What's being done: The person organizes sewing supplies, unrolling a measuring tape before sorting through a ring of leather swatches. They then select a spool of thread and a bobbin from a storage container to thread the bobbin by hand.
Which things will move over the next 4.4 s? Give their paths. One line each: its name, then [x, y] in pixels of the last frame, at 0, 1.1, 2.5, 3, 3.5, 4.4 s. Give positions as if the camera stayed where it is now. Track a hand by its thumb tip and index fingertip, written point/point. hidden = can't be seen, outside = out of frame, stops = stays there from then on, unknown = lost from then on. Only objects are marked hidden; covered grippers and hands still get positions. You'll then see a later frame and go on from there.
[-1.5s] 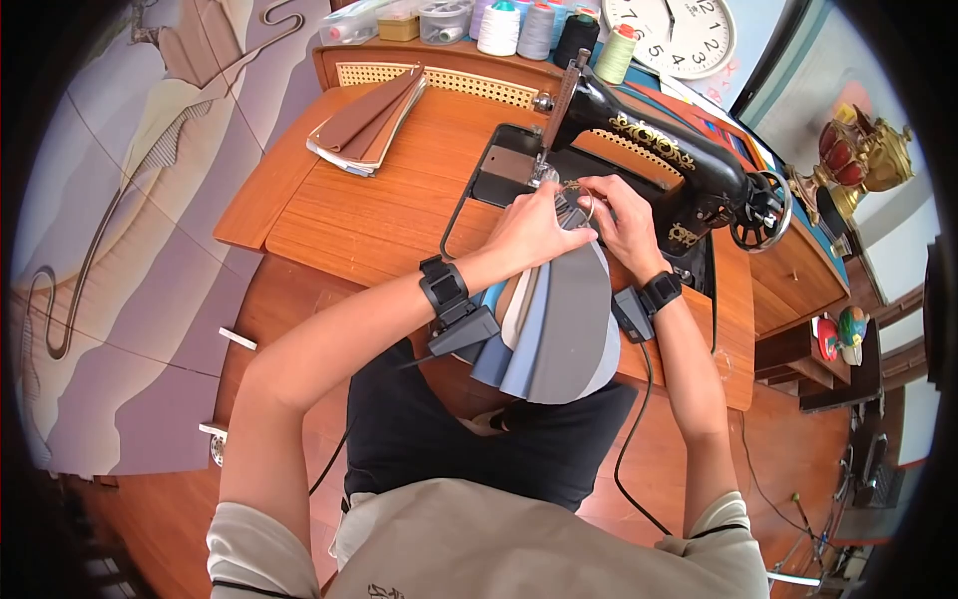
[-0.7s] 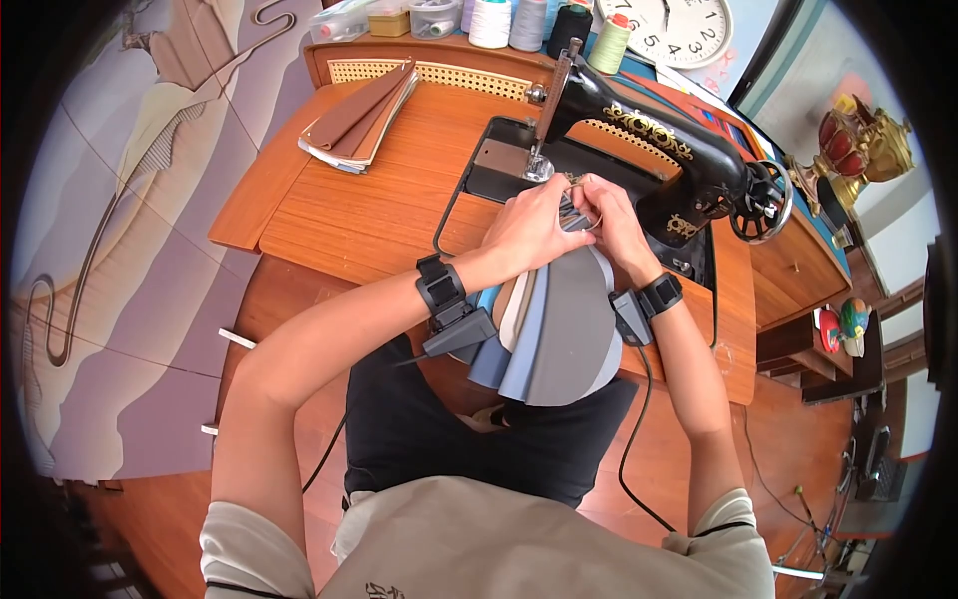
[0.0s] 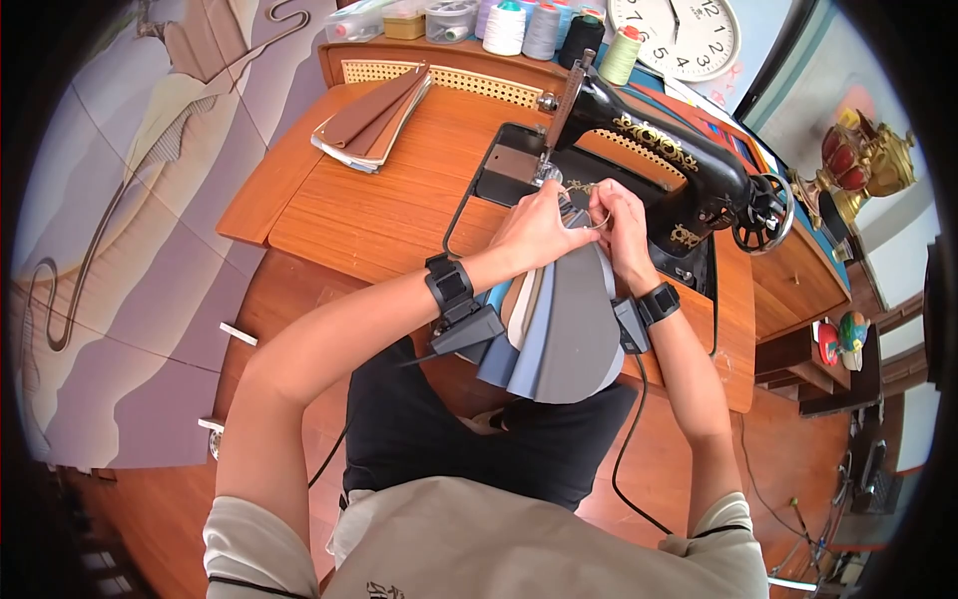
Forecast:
ring of leather swatches: [557, 307] [554, 294] [561, 276] [555, 206] [682, 145] [647, 194]
left hand: [593, 239]/[557, 198] [582, 236]/[547, 197] [595, 216]/[565, 166] [604, 172]/[631, 112] [735, 115]/[706, 22] [714, 150]/[699, 77]
right hand: [602, 187]/[593, 208] [613, 181]/[602, 191] [640, 178]/[635, 180] [692, 183]/[676, 181] [825, 75]/[802, 72] [787, 67]/[766, 77]

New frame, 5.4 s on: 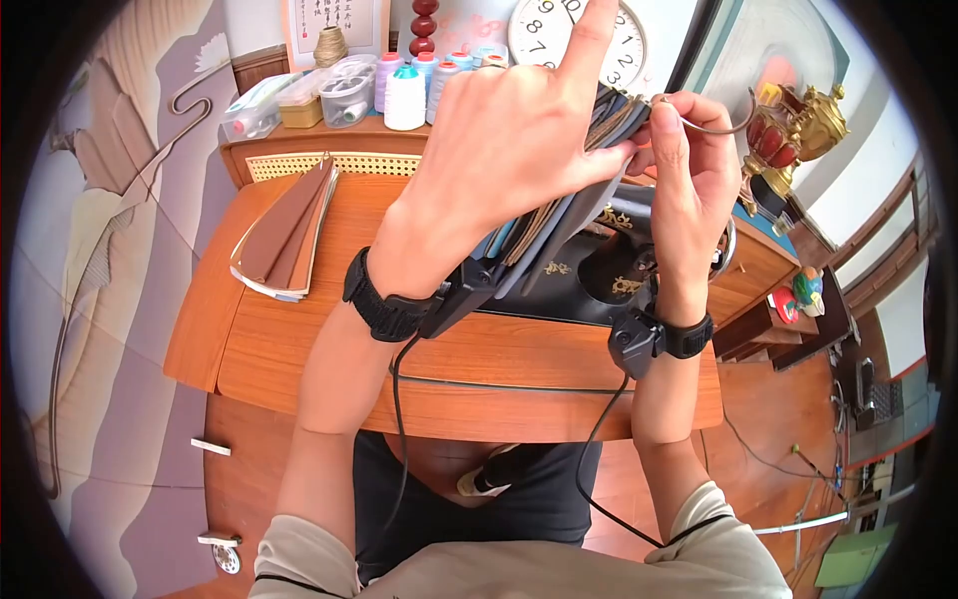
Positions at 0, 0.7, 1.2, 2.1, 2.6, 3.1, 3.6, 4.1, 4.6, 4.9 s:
ring of leather swatches: [557, 222] [575, 221] [634, 261] [649, 296] [615, 328] [527, 368] [526, 373] [520, 374] [521, 376] [511, 376]
gray leather swatches: hidden hidden hidden hidden hidden hidden hidden [571, 403] [569, 402] [525, 358]
left hand: [620, 143]/outside [641, 156]/outside [681, 192]/[634, 77] [705, 204]/[679, 151] [669, 221]/[637, 150] [573, 268]/[515, 256] [559, 305]/[528, 264] [520, 292]/[486, 299] [515, 273]/[489, 274] [429, 216]/[395, 227]
right hand: [656, 112]/[658, 103] [716, 128]/[676, 120] [744, 123]/[711, 135] [784, 145]/[736, 145] [636, 127]/[599, 135] [545, 230]/[499, 243] [540, 235]/[525, 256] [529, 238]/[520, 261] [525, 242]/[510, 263] [514, 246]/[509, 273]

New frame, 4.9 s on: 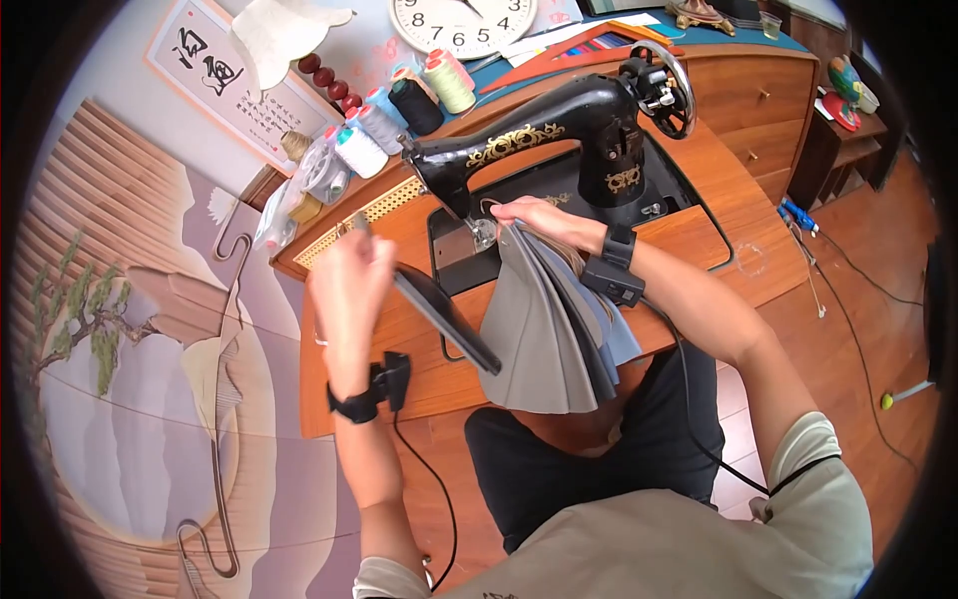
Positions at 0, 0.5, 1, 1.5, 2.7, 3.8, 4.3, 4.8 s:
gray leather swatches: [437, 311] [399, 346] [408, 311] stops
gray and blue leather swatches: hidden hidden hidden hidden [505, 328] [495, 307] [474, 309] [465, 297]
left hand: [376, 240]/[364, 260] [394, 255]/[374, 273] [532, 263]/[501, 278] [520, 263]/[502, 288] [493, 263]/[483, 265] [476, 245]/[487, 248] [458, 249]/[466, 255] [439, 236]/[448, 238]

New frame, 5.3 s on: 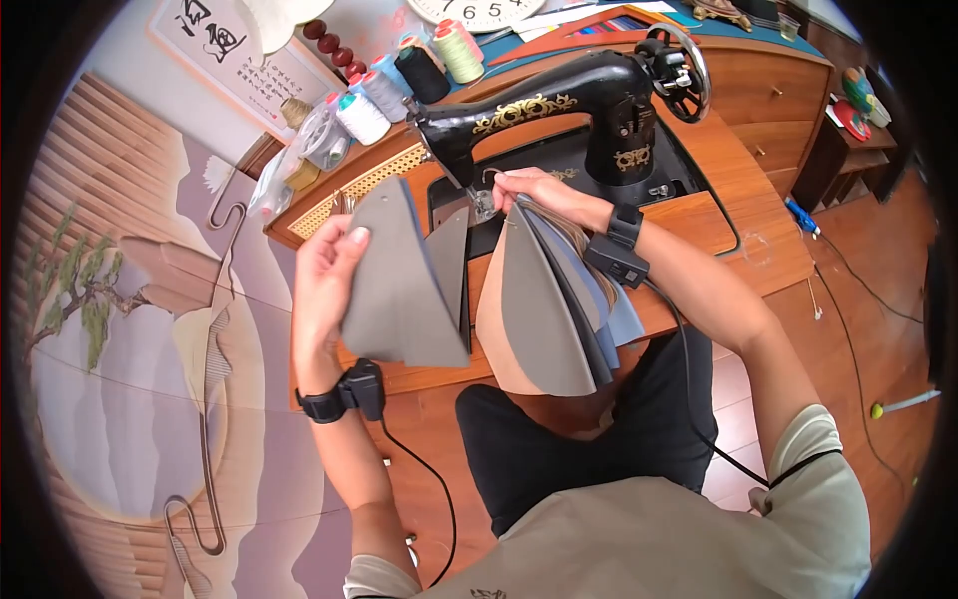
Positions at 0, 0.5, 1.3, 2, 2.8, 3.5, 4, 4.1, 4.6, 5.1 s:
ring of leather swatches: [551, 302] [550, 302] [552, 306] [545, 302] [546, 304] [580, 297] [547, 289] stops
gray and blue leather swatches: [398, 285] [430, 236] stops
gray, peach and black leather swatches: [531, 311] [526, 309] [530, 312] [527, 310] [532, 317] [467, 264] [425, 301] [409, 299] stops
left hand: [366, 229]/[374, 227] [378, 249]/[383, 232] outside outside [512, 256]/[488, 241] [415, 212]/[411, 203] [408, 257]/[390, 240] [445, 260]/[426, 236] [526, 236]/[504, 228] [533, 237]/[516, 226]
right hand: [496, 178]/[499, 208] [495, 176]/[500, 207] [495, 179]/[500, 210] [494, 178]/[497, 209] [495, 173]/[501, 207] [497, 167]/[500, 201] [496, 167]/[501, 208] [499, 162]/[501, 207] [508, 149]/[503, 198] [509, 147]/[503, 197]

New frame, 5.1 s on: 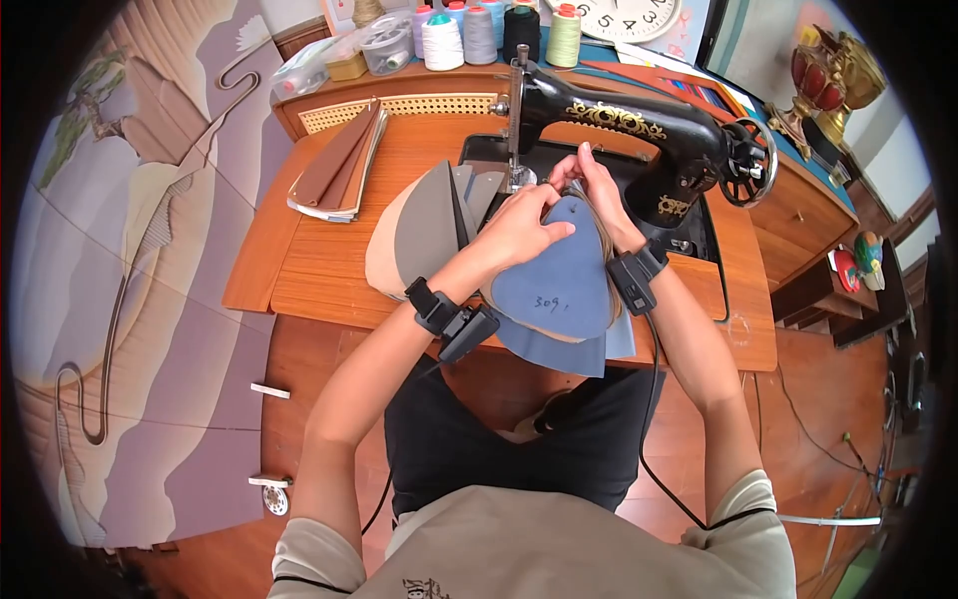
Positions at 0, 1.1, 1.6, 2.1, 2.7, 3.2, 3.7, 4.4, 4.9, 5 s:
blue-topped leather swatches marked 3091: [555, 271] [553, 273] [557, 265] [557, 254] [435, 221] [439, 217] [418, 222] stops
left hand: [567, 229]/[554, 213] [564, 217]/[563, 213] [564, 206]/[564, 201] [563, 193]/[564, 180] [432, 176]/[417, 152] [460, 286]/[459, 226] [568, 238]/[547, 205] [583, 217]/[585, 216] [577, 192]/[578, 200] [576, 192]/[575, 200]
right hand: [585, 141]/[552, 181] [583, 143]/[552, 183] [581, 144]/[552, 182] [578, 147]/[552, 179] [577, 144]/[551, 187] [577, 144]/[551, 187] [601, 139]/[566, 176] [595, 138]/[565, 178] [598, 138]/[583, 174] [599, 137]/[589, 177]

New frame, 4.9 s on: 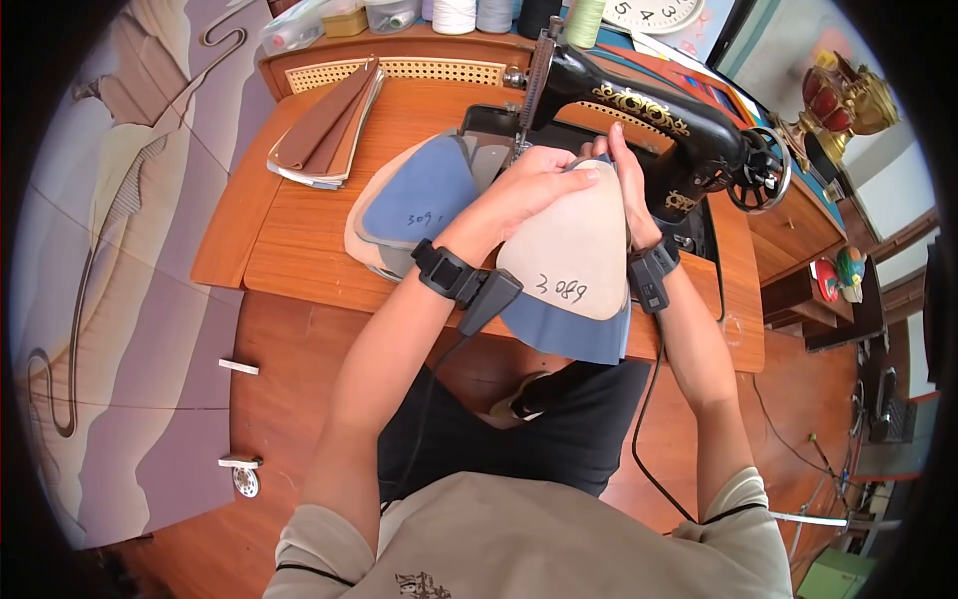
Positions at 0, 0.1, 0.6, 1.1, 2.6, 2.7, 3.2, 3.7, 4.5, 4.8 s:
cream-topped leather swatches marked 3089: [570, 247] [569, 248] [571, 252] [574, 255] [421, 206] stops
left hand: [598, 178]/[595, 186] [596, 178]/[592, 186] [602, 176]/[600, 185] [600, 176]/[593, 189] [527, 181]/[515, 146] [585, 212]/[562, 170] [605, 219]/[575, 185] [606, 213]/[589, 197] [612, 211]/[597, 189] [611, 205]/[601, 176]
right hand: [619, 124]/[598, 160] [620, 124]/[606, 163] [614, 121]/[609, 168] [608, 125]/[612, 173] [640, 124]/[620, 170] [643, 124]/[621, 168] [646, 124]/[609, 160] [644, 124]/[601, 153] [645, 121]/[623, 172] [647, 121]/[622, 170]

